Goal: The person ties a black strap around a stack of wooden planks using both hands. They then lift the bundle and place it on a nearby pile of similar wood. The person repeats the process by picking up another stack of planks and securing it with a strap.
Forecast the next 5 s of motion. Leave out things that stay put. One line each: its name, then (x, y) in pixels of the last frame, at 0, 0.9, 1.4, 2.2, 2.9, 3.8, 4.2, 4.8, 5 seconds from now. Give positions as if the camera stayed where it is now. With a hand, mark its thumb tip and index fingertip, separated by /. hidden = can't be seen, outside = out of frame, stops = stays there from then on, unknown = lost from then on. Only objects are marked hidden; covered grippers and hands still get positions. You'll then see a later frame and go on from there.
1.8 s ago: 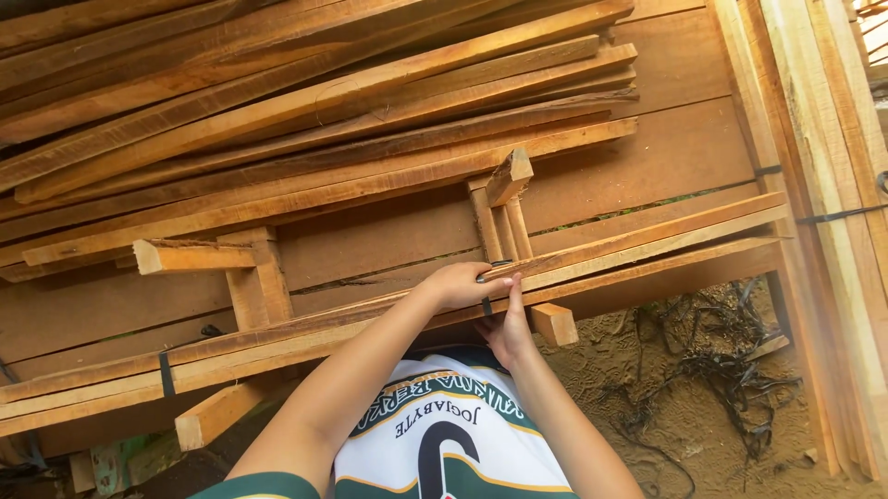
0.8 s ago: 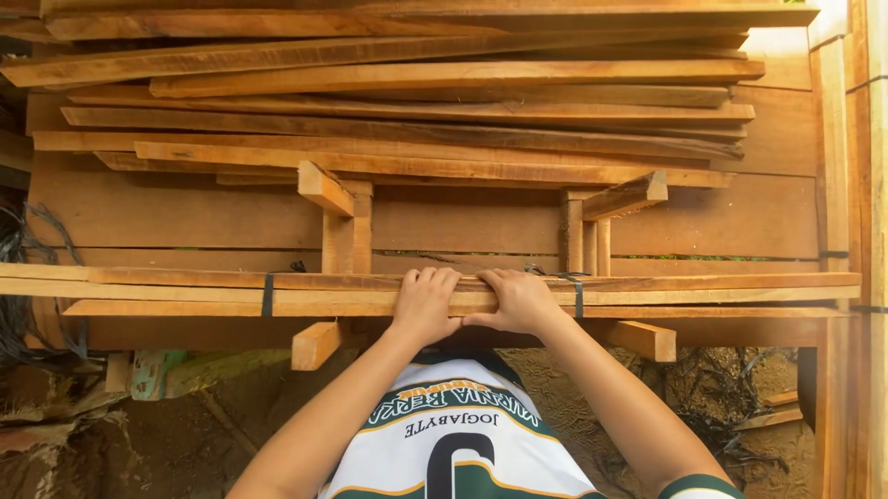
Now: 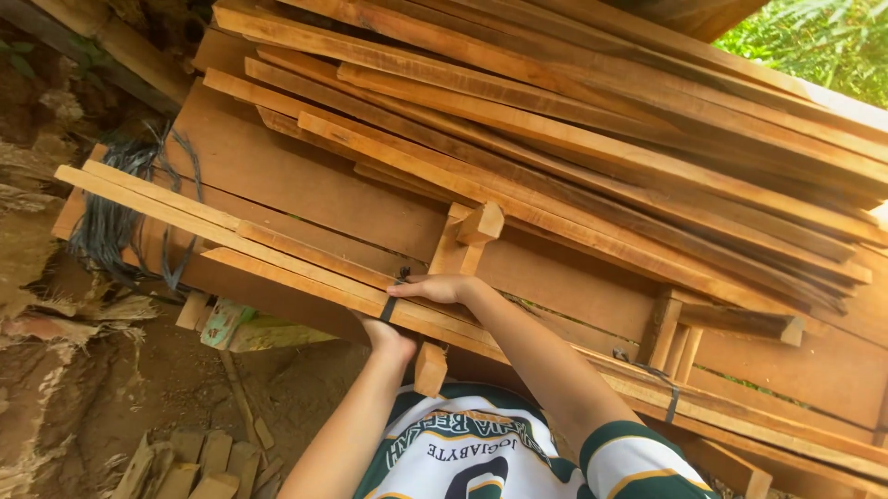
bundle of wooden planks tied with black straps: (479, 333) (501, 353) (543, 365) (535, 360) (536, 320) (596, 339) (586, 340) (557, 331) (553, 329)
left hand: (344, 304)/(368, 306) (410, 390)/(407, 396) (562, 351)/(544, 374) (565, 353)/(562, 368) (550, 329)/(523, 343) (703, 358)/(651, 337) (682, 371)/(644, 331) (535, 364)/(582, 315) (537, 364)/(584, 315)
right hand: (378, 293)/(402, 284) (565, 332)/(566, 334) (581, 356)/(584, 362) (565, 337)/(553, 351) (581, 315)/(595, 314) (771, 384)/(690, 388) (760, 380)/(681, 388) (597, 388)/(622, 324) (595, 388)/(620, 325)

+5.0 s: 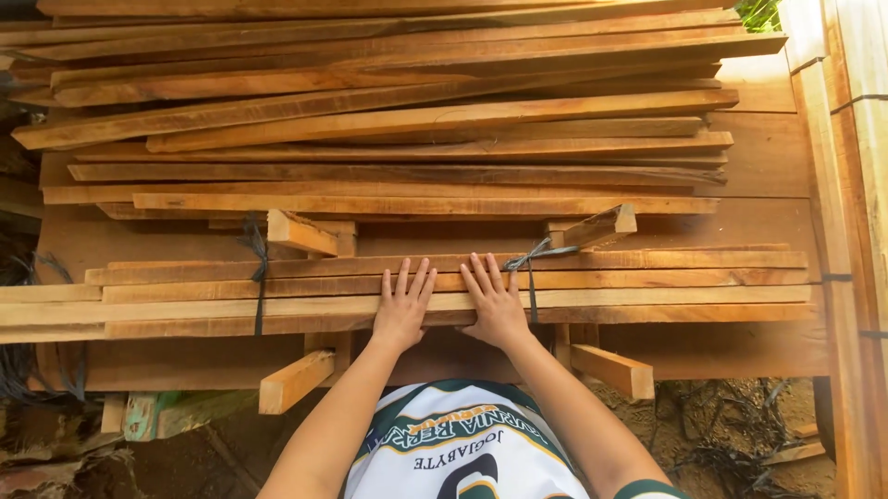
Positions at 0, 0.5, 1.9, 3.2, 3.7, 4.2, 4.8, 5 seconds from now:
bundle of wooden planks tied with black straps: (409, 294) (376, 302) (322, 298) (384, 304) (369, 301) (439, 384) (819, 459) (869, 426)
left hand: (415, 332)/(432, 271) (351, 320)/(345, 291) (191, 302)/(212, 324) (313, 326)/(341, 316) (276, 321)/(317, 324) (327, 425)/(383, 366) (813, 453)/(756, 418) outside/(825, 393)
right hand: (468, 332)/(462, 267) (352, 286)/(355, 271) (228, 301)/(223, 271) (429, 266)/(457, 275) (425, 267)/(464, 266) (606, 388)/(645, 366) outside outside

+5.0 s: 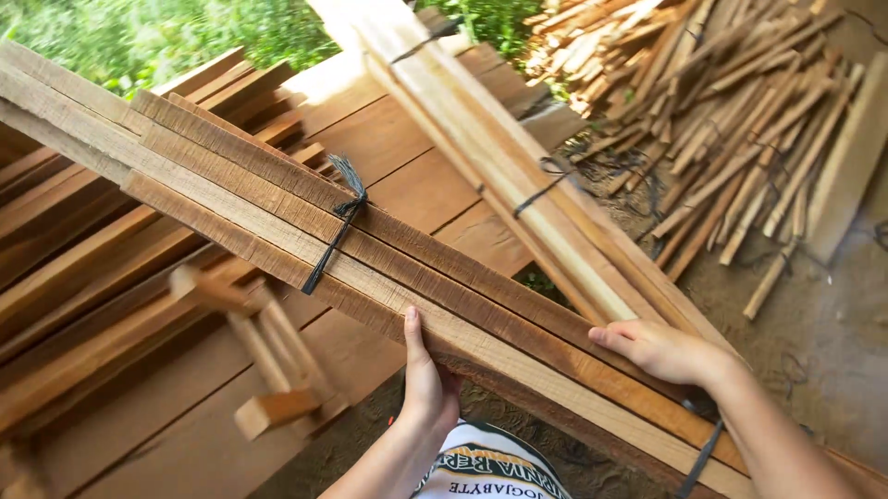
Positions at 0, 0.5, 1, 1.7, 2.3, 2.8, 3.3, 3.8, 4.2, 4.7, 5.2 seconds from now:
bundle of wooden planks tied with black straps: (472, 319) (533, 193) (511, 148) (509, 137) (523, 143) (534, 140) (523, 145) (530, 141) (516, 150) (508, 147) (513, 142)
left hand: (408, 316)/(435, 315) (505, 158)/(492, 201) (471, 105)/(462, 140) (525, 176)/(489, 184) (570, 236)/(534, 232) (593, 230)/(545, 226) (576, 206)/(535, 228) (582, 214)/(543, 229) (522, 186)/(492, 201) (527, 173)/(495, 176) (539, 204)/(506, 218)
right hand: (602, 339)/(594, 336) (618, 241)/(615, 275) (574, 156)/(571, 192) (587, 199)/(588, 220) (616, 214)/(608, 239) (620, 212)/(609, 242) (605, 223)/(601, 249) (613, 216)/(611, 249) (585, 189)/(585, 196) (561, 185)/(557, 193) (611, 232)/(609, 233)

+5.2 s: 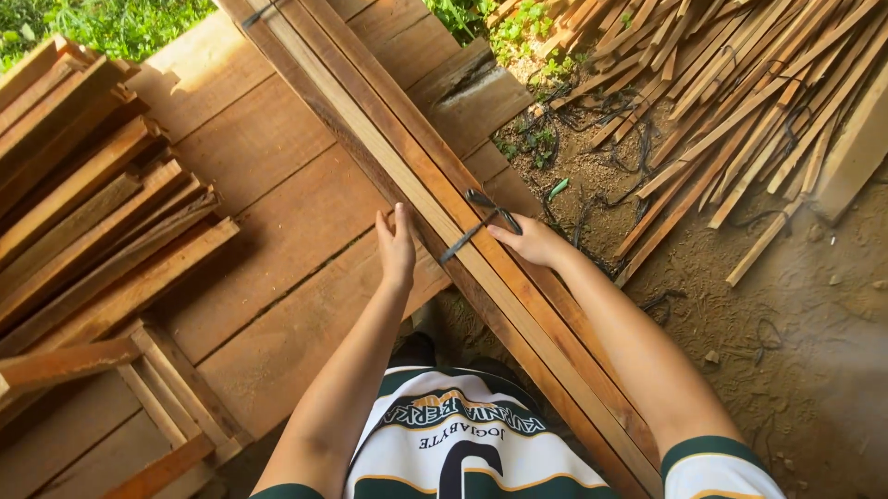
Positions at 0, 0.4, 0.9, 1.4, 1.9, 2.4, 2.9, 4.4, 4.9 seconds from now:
bundle of wooden planks tied with black straps: (368, 125) (392, 145) (421, 183) (426, 187) (414, 176) (388, 125) (351, 120) (220, 71) (220, 71)
left hand: (400, 204)/(380, 214) (468, 278)/(445, 276) (485, 295)/(459, 290) (484, 298)/(455, 287) (481, 284)/(456, 278) (475, 275)/(447, 272) (374, 199)/(382, 213) (317, 156)/(293, 153) (271, 281)/(232, 270)
right hand: (490, 231)/(502, 223) (540, 290)/(547, 274) (554, 307)/(555, 285) (544, 321)/(559, 280) (527, 304)/(547, 280) (536, 285)/(545, 278) (460, 197)/(463, 205) (384, 132)/(386, 114) (340, 269)/(333, 249)

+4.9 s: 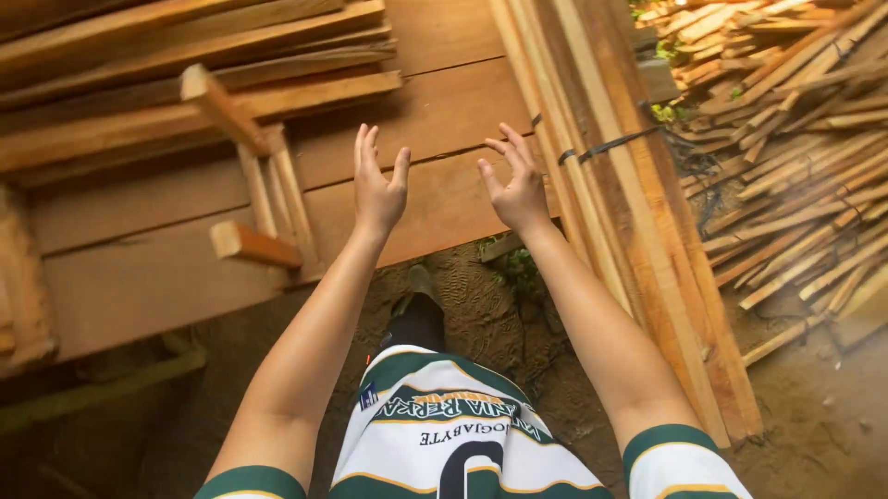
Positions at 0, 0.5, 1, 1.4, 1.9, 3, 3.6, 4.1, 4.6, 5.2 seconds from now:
thin orange wooden slat: (111, 134) (111, 134) (111, 134) (111, 134) (111, 134) (49, 207) (153, 243) (153, 254) (161, 287) (163, 290)
left hand: (407, 153)/(376, 130) (134, 187)/(103, 149) outside outside (14, 159)/outside outside (108, 264)/(104, 247) (124, 275)/(117, 259) (126, 298)/(127, 294) (123, 298)/(122, 288)
right hand: (481, 164)/(485, 144) (202, 170)/(195, 148) (173, 138)/(186, 104) (177, 136)/(190, 108) (122, 156)/(139, 126) (98, 204)/(97, 176) (204, 233)/(190, 221) (175, 253)/(181, 231) (189, 284)/(200, 265) (195, 287)/(211, 270)

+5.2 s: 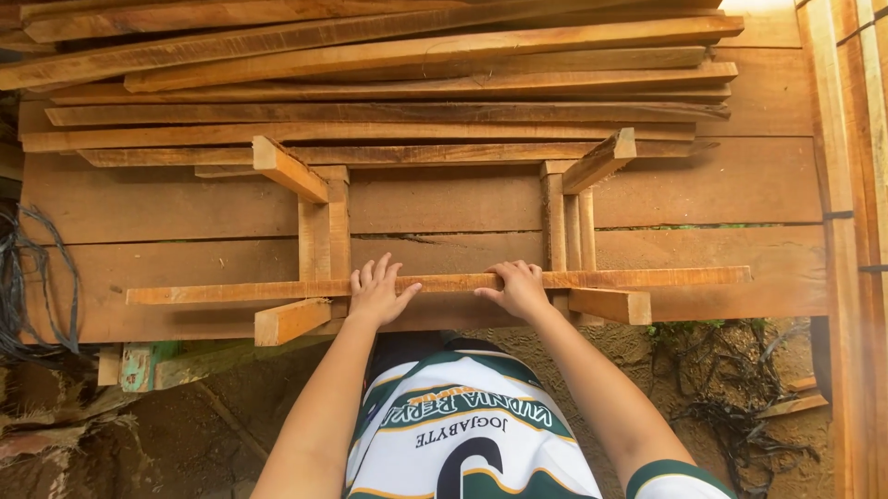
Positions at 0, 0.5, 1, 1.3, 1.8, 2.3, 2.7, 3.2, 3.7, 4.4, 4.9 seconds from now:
thin wooden slat with dark marks: (400, 154) (400, 154) (400, 154) (400, 154) (400, 154) (400, 154) (400, 154) (400, 154) (397, 136) (402, 80) (405, 237)
left hand: (417, 285)/(398, 268) (417, 290)/(402, 270) (414, 291)/(399, 279) (413, 294)/(401, 282) (408, 297)/(402, 277) (418, 285)/(402, 274) (419, 290)/(408, 278) (418, 282)/(409, 284) (381, 178)/(370, 150) (392, 125)/(389, 86) (403, 263)/(404, 237)
right hand: (479, 292)/(488, 275) (474, 292)/(488, 282) (475, 292)/(490, 276) (474, 294)/(484, 279) (467, 291)/(479, 273) (466, 290)/(479, 274) (464, 285)/(476, 266) (463, 267)/(480, 274) (473, 173)/(478, 144) (488, 124)/(497, 82) (483, 262)/(485, 231)

